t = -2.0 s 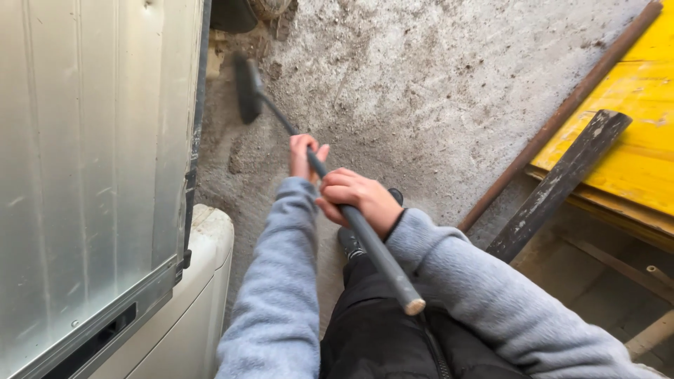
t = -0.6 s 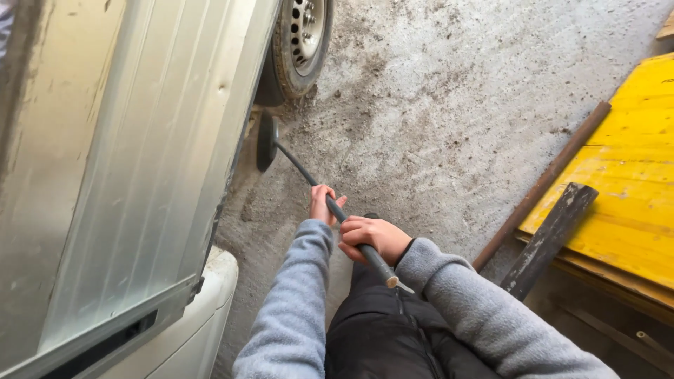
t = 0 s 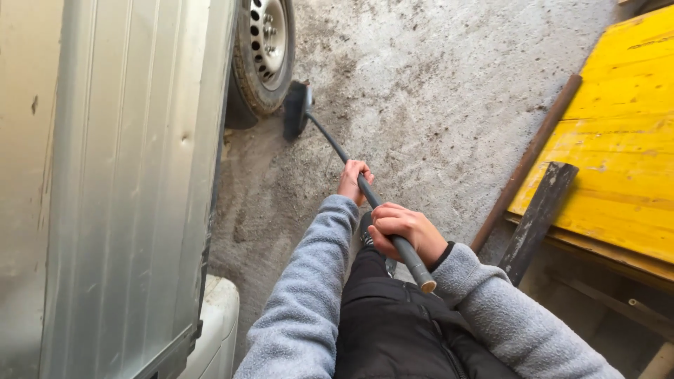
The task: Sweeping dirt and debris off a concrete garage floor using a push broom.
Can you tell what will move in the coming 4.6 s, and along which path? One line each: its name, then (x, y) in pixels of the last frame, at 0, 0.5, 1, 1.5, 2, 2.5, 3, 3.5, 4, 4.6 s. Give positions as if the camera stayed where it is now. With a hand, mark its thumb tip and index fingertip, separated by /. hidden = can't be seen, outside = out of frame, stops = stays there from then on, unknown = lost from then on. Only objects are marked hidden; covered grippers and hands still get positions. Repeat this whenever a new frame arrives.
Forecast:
dark gray push broom: (358, 181) (371, 182) (309, 198) (365, 168) (348, 188) (348, 179) (385, 148) (367, 172) (362, 179) (352, 212)
left hand: (373, 174)/(366, 178) (381, 178)/(382, 183) (313, 186)/(308, 193) (376, 159)/(374, 165) (355, 190)/(358, 190) (351, 178)/(352, 180) (398, 147)/(393, 150) (368, 159)/(362, 170) (372, 170)/(368, 178) (370, 182)/(357, 197)
right hand: (369, 228)/(388, 242) (393, 240)/(411, 262) (327, 222)/(351, 238) (376, 203)/(392, 225) (384, 232)/(399, 256) (375, 188)/(389, 213) (385, 203)/(406, 226) (387, 210)/(410, 230) (375, 247)/(407, 267) (348, 292)/(387, 305)

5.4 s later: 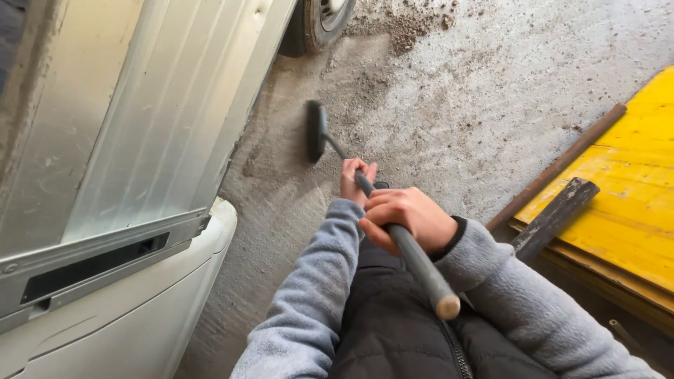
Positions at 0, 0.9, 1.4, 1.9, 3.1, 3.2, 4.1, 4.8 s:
dark gray push broom: (362, 182) (332, 225) (309, 256) (333, 260) (368, 293) (361, 296) (401, 311) (424, 297)
left hand: (375, 166)/(364, 177) (345, 199)/(335, 207) (333, 216)/(322, 231) (362, 224)/(350, 234) (386, 263)/(371, 270) (377, 265)/(363, 273) (403, 276)/(390, 283) (428, 262)/(414, 269)
right hand: (360, 223)/(389, 233) (329, 284)/(358, 288) (280, 354)/(316, 363) (294, 352)/(321, 364) (346, 369)/outside (349, 370)/outside outside outside

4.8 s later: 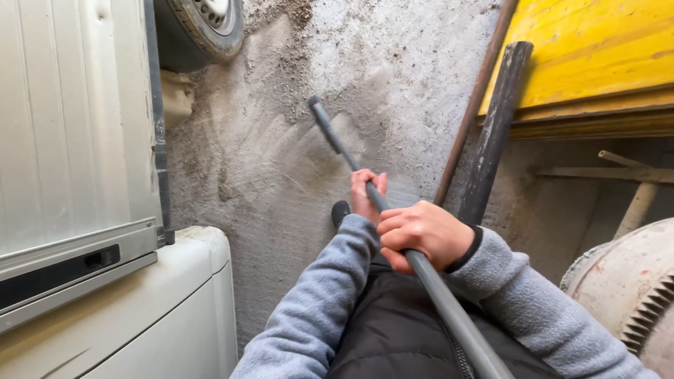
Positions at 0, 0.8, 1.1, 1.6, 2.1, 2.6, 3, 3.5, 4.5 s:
dark gray push broom: (375, 196) (347, 134) (310, 146) (320, 103) (286, 123) (295, 88) (270, 113) (304, 31) outside
left hand: (384, 174)/(375, 187) (364, 121)/(356, 131) (326, 141)/(319, 152) (344, 100)/(336, 109) (306, 129)/(300, 138) (322, 87)/(314, 97) (289, 119)/(282, 128) (328, 46)/(321, 52) (324, 27)/(316, 32)
right hand: (378, 248)/(406, 254) (332, 168)/(351, 174) (300, 156)/(324, 161) (299, 115)/(315, 122) (264, 111)/(286, 118) (265, 103)/(288, 110) (246, 94)/(268, 101) (278, 25)/(299, 25) outside

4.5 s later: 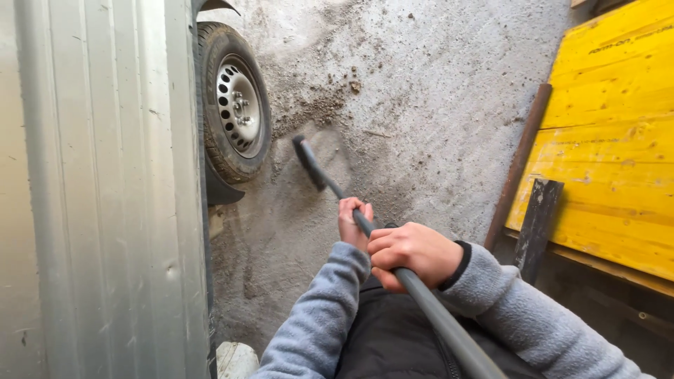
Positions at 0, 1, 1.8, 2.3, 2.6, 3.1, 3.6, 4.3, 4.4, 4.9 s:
dark gray push broom: (362, 221) (323, 167) (321, 119) (320, 102) (318, 96) (306, 78) (311, 73) outside outside outside
left hand: (368, 206)/(361, 215) (334, 168)/(328, 176) (336, 130)/(330, 137) (339, 120)/(329, 122) (338, 109)/(330, 110) (321, 99)/(315, 97) (333, 95)/(327, 97) (339, 27)/(334, 26) (329, 37)/(322, 31) (368, 21)/(362, 19)
right hand: (370, 268)/(398, 271) (318, 166)/(341, 173) (312, 107)/(332, 120) (306, 87)/(327, 104) (299, 78)/(316, 92) (291, 47)/(307, 64) (288, 42)/(308, 61) outside outside outside

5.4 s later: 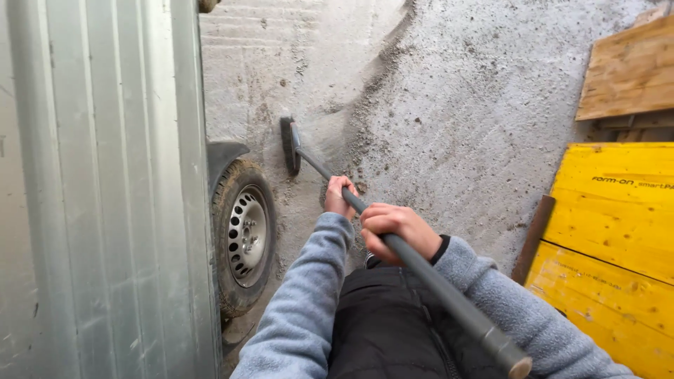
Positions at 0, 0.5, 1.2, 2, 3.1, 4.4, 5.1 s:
dark gray push broom: (354, 201) (365, 204) (390, 222) (377, 296) (365, 366) outside outside
left hand: (353, 184)/(351, 189) (376, 198)/(372, 196) (395, 197)/(394, 209) (387, 259)/(382, 264) (367, 316)/(362, 324) (404, 349)/(400, 356) (408, 361)/(405, 371)
right hand: (361, 229)/(381, 243) (362, 247)/(384, 262) (387, 275)/(410, 296) outside outside outside outside

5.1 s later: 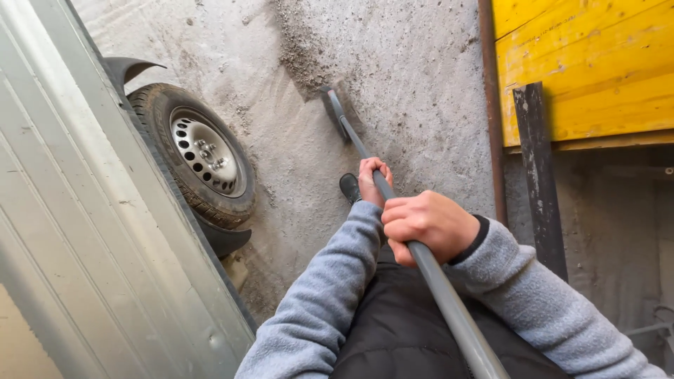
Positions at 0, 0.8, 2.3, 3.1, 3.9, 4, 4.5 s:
dark gray push broom: (382, 185) (399, 205) (467, 247) (458, 264) (444, 266) (436, 257) (448, 243)
left hand: (386, 167)/(383, 173) (402, 179)/(398, 187) (468, 278)/(467, 268) (482, 296)/(451, 283) (478, 283)/(456, 278) (477, 277)/(453, 274) (486, 267)/(451, 266)
right hand: (388, 235)/(411, 242) (409, 262)/(432, 269) (436, 235)/(439, 232) (447, 245)/(443, 251) (430, 251)/(431, 262) (420, 241)/(422, 251) (429, 223)/(429, 234)

